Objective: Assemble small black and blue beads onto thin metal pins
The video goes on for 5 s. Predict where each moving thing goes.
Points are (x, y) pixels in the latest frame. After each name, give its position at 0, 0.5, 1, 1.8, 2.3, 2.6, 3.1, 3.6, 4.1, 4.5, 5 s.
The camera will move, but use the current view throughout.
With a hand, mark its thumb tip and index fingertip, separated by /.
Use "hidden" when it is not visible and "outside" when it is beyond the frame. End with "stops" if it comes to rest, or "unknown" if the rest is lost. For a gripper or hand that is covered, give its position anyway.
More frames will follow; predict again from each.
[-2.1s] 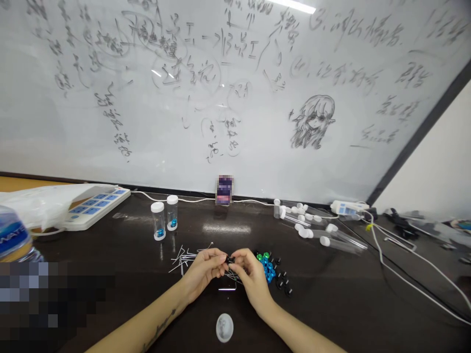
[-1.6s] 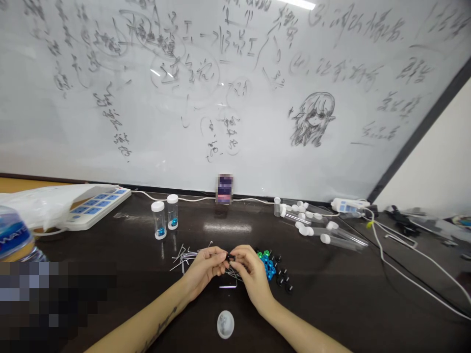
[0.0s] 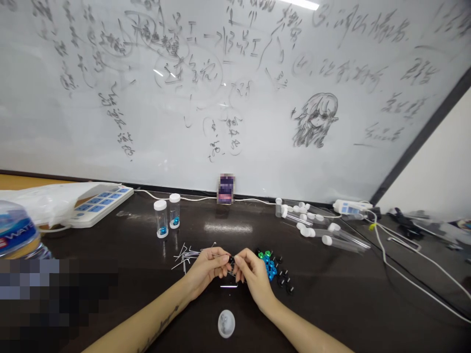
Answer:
right hand: (236, 257)/(236, 266) (234, 260)/(234, 260) (233, 262)/(233, 261) (233, 262)/(235, 256) (233, 261)/(236, 256) (234, 259)/(235, 259) (236, 258)/(235, 261) (233, 260)/(235, 260) (233, 260)/(235, 257) (234, 261)/(234, 259) (234, 259)/(235, 262)

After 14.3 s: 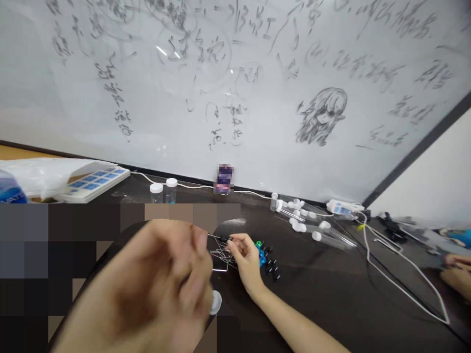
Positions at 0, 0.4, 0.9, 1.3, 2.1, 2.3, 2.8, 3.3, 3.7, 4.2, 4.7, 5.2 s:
left hand: (170, 275)/(174, 263) (225, 246)/(228, 244) (223, 245)/(223, 241) (224, 245)/(222, 247) stops
right hand: (231, 243)/(232, 238) (232, 244)/(234, 239) (225, 247)/(227, 240) (226, 246)/(226, 246) (227, 245)/(226, 244) (228, 245)/(227, 252) (225, 249)/(224, 247) (226, 248)/(225, 246) (229, 244)/(226, 244) (226, 247)/(225, 250) stops

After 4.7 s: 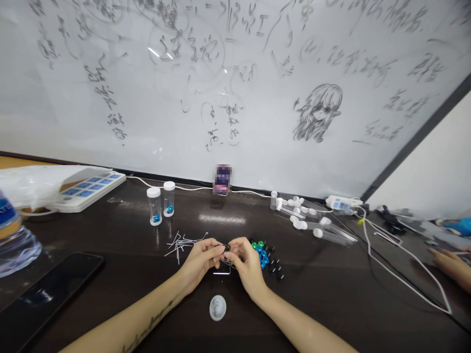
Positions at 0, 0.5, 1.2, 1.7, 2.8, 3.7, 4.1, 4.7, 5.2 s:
right hand: (227, 251)/(229, 249) (227, 253)/(229, 252) (227, 251)/(229, 245) (228, 250)/(226, 251) (229, 250)/(228, 259) (229, 250)/(229, 262) (228, 250)/(227, 260) (228, 250)/(227, 256) (226, 253)/(226, 251)

